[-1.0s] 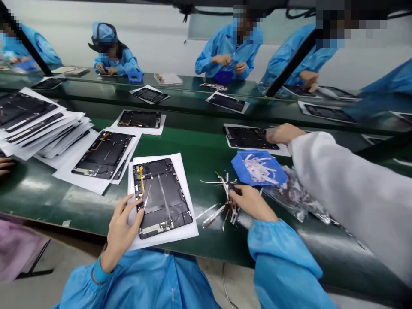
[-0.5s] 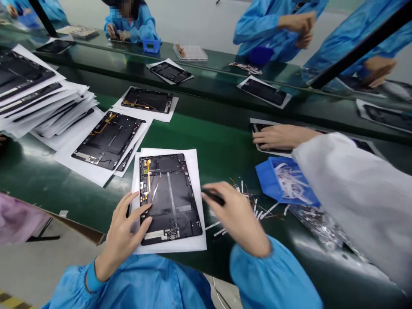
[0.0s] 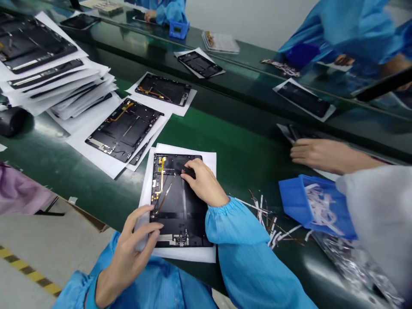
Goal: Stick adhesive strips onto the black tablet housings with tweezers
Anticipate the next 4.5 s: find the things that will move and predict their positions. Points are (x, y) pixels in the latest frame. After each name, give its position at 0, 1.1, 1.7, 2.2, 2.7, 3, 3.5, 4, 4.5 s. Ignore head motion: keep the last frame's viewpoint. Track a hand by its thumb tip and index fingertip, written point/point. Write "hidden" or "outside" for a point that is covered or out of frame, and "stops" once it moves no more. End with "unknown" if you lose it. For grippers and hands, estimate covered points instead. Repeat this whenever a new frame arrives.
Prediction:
black tweezers: hidden hidden (203, 262) outside (331, 241) (205, 219) stops
black adhesive flex strip: (184, 199) (186, 261) (187, 258) (187, 233) (186, 211) (186, 199) (185, 201) (185, 198) (185, 197)
white backing liner strip: hidden (184, 234) (193, 234) (397, 206) hidden hidden hidden hidden hidden
left hand: (153, 230)/(161, 226) (183, 254)/(184, 259) (175, 259)/(185, 256) unknown

